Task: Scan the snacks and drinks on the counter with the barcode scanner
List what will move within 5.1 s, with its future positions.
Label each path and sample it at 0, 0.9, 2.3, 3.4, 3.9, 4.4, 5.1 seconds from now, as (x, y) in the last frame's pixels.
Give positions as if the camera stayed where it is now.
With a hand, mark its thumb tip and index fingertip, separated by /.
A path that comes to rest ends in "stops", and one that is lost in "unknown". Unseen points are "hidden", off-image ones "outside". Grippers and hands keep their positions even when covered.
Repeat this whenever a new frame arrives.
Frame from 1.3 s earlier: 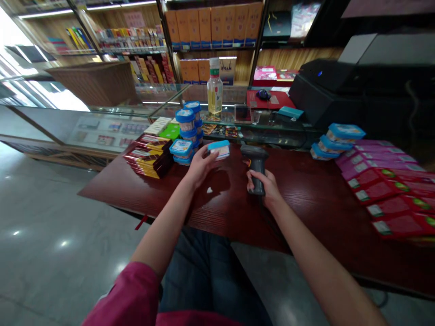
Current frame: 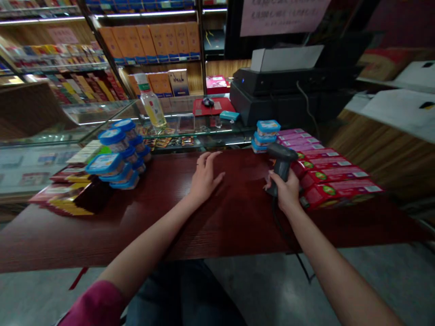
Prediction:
black handheld barcode scanner: (281, 163) (297, 158) (196, 173) (197, 180) (254, 166) (286, 155) (281, 157)
small snack tub with blue lid: (268, 128) (256, 125) (173, 163) (120, 205) (109, 197) (112, 198) (112, 198)
small snack tub with blue lid: (264, 139) (264, 139) (264, 139) (264, 139) (264, 139) (264, 139) (214, 151)
left hand: (221, 172)/(220, 152) (261, 130)/(254, 124) (167, 159)/(171, 161) (119, 218)/(121, 204) (135, 202)/(131, 188) (259, 152)/(262, 136) (208, 154)/(211, 153)
right hand: (267, 170)/(274, 166) (280, 166)/(287, 165) (190, 182)/(190, 180) (192, 189)/(193, 185) (241, 179)/(247, 167) (268, 164)/(276, 157) (263, 168)/(271, 162)

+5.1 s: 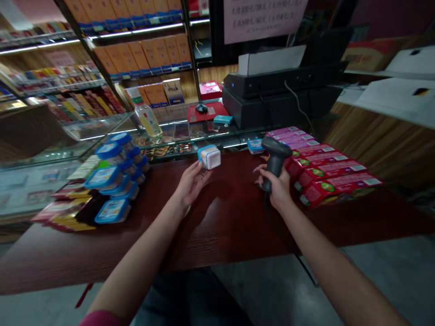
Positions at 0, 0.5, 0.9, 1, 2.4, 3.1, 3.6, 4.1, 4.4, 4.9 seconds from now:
black handheld barcode scanner: (275, 158) (195, 186) (190, 191) (187, 194) (196, 193) (200, 188) (270, 158) (273, 152) (279, 153) (211, 179)
small snack tub with blue lid: (209, 157) (168, 176) (169, 175) (173, 176) (107, 206) stops
small snack tub with blue lid: (256, 146) (256, 146) (256, 146) (256, 146) (256, 146) (256, 146) (256, 146) (255, 144) (250, 151) (171, 169)
left hand: (203, 160)/(206, 159) (153, 165)/(171, 165) (155, 163)/(175, 161) (158, 165)/(175, 160) (115, 202)/(87, 202) (108, 216)/(109, 204) (227, 186)/(227, 165) (261, 152)/(251, 140) (252, 155)/(244, 149) (167, 171)/(172, 168)
right hand: (259, 169)/(266, 163) (187, 200)/(192, 191) (180, 209)/(187, 201) (177, 214)/(185, 206) (185, 208)/(192, 195) (191, 205)/(196, 191) (257, 168)/(264, 160) (260, 164)/(265, 155) (264, 164)/(269, 157) (209, 188)/(208, 183)

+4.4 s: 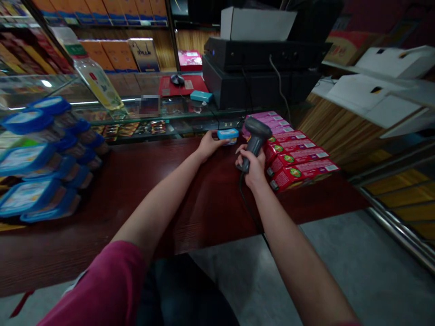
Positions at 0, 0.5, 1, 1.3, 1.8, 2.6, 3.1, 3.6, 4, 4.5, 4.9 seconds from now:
black handheld barcode scanner: (256, 139) (181, 164) (169, 172) (154, 181) (158, 178) (120, 197) (172, 186) (326, 220) (371, 234) (242, 158) (175, 149)
small snack tub with blue lid: (228, 135) (134, 152) (133, 157) (138, 157) (138, 158) (6, 192) outside outside stops
red snack box: (304, 174) (304, 174) (304, 174) (304, 174) (304, 174) (304, 174) (304, 174) (304, 174) (304, 182) (171, 149) (154, 144)
left hand: (229, 140)/(222, 132) (129, 155)/(135, 151) (121, 147)/(140, 148) (119, 146)/(144, 146) (126, 148)/(141, 149) (35, 190)/outside (37, 192)/outside (277, 193)/(280, 164) (279, 191)/(295, 180) (159, 161)/(163, 146) (139, 154)/(135, 132)
right hand: (240, 150)/(246, 142) (176, 174)/(178, 169) (162, 184)/(163, 174) (144, 197)/(155, 189) (146, 194)/(159, 187) (106, 213)/(123, 199) (156, 206)/(170, 186) (291, 229)/(306, 219) (330, 236)/(344, 223) (226, 173)/(234, 165) (167, 169)/(176, 156)

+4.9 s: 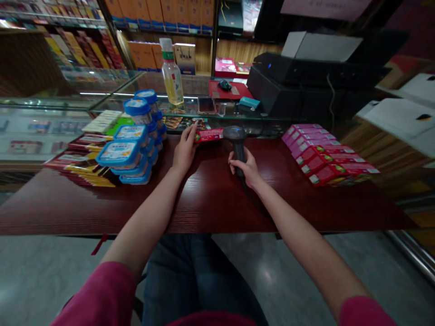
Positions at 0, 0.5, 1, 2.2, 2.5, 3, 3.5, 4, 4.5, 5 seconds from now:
black handheld barcode scanner: (237, 143) (237, 146) (243, 145) (304, 159) (390, 200) (386, 211) (294, 152) (238, 154) stops
red snack box: (208, 137) (209, 134) (200, 136) (182, 123) stops
red snack box: (344, 173) (344, 173) (344, 173) (344, 173) (344, 173) (349, 177) (222, 144) (204, 139) (205, 140) (190, 134)
left hand: (195, 143)/(198, 124) (192, 144)/(196, 127) (184, 139)/(191, 126) (214, 145)/(225, 126) (312, 179)/(331, 160) (318, 183)/(338, 173) (203, 152)/(214, 138) (194, 143)/(194, 135) (191, 144)/(194, 135) (179, 142)/(184, 126)
right hand: (229, 159)/(235, 149) (230, 162)/(230, 151) (235, 157)/(238, 147) (289, 169)/(292, 162) (358, 198)/(370, 196) (377, 203)/(373, 202) (281, 165)/(281, 160) (231, 165)/(233, 159) (228, 168)/(228, 160) (229, 166)/(234, 164)

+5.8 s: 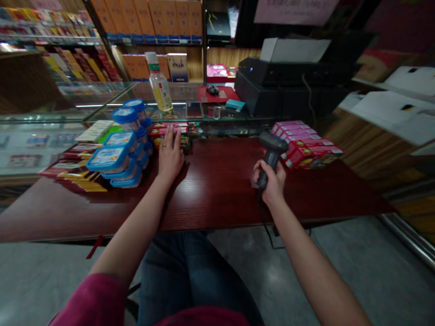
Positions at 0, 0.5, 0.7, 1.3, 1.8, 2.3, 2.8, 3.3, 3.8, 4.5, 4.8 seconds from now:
black handheld barcode scanner: (271, 153) (363, 178) (365, 180) (273, 151) (235, 159) (238, 160) (236, 161) (246, 159) (358, 173) (351, 172) (254, 162)
red snack box: (314, 156) (314, 156) (317, 155) (225, 149) (203, 146) (188, 148) (176, 146) (171, 143) (168, 139) stops
red snack box: (308, 145) (308, 145) (308, 145) (308, 145) (308, 145) (308, 145) (308, 145) (308, 145) (308, 145) (265, 163) (220, 148)
left hand: (182, 150)/(182, 130) (303, 163)/(314, 143) (305, 162)/(313, 147) (204, 157)/(214, 144) (187, 154)/(193, 142) (172, 152)/(176, 141) (175, 153)/(180, 139) (175, 152)/(179, 135) (282, 162)/(296, 145) (242, 164)/(254, 152) (199, 155)/(208, 142)
right hand: (261, 160)/(264, 157) (362, 176)/(349, 174) (364, 178)/(349, 176) (264, 164)/(269, 162) (231, 169)/(239, 168) (233, 170)/(240, 169) (231, 170)/(237, 168) (242, 165)/(246, 166) (343, 171)/(344, 178) (338, 172)/(338, 176) (249, 172)/(254, 171)

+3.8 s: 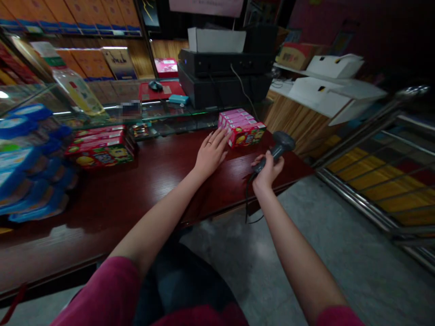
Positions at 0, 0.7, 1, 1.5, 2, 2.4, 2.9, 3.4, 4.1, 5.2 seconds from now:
black handheld barcode scanner: (279, 149) (273, 149) (189, 156) (181, 157) (185, 157) (164, 161) (159, 161) (226, 142) (269, 141) (201, 154)
red snack box: (247, 134) (209, 154) (162, 148) (159, 147) (119, 164) (110, 161) (100, 162) (94, 160) stops
pink snack box: (242, 123) (242, 123) (242, 123) (242, 123) (242, 123) (242, 123) (242, 123) (242, 123) (246, 130) (179, 145)
left hand: (225, 151)/(232, 133) (186, 160)/(194, 146) (139, 159)/(145, 144) (137, 159)/(142, 143) (91, 175)/(96, 161) (105, 171)/(110, 153) (88, 173)/(96, 154) (155, 167)/(163, 147) (233, 139)/(238, 131) (162, 154)/(168, 143)
right hand: (268, 149)/(272, 155) (263, 151)/(266, 155) (184, 168)/(193, 165) (175, 169)/(186, 166) (177, 168)/(189, 167) (158, 171)/(169, 168) (154, 168)/(164, 167) (219, 151)/(228, 150) (259, 145)/(265, 148) (194, 166)/(204, 161)

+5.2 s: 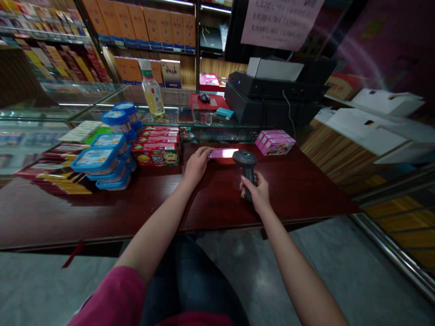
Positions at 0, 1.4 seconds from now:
black handheld barcode scanner: (247, 167) (229, 168)
pink snack box: (223, 153) (155, 162)
left hand: (207, 158)/(214, 150) (152, 169)/(159, 157)
right hand: (240, 176)/(246, 173) (224, 174)/(230, 174)

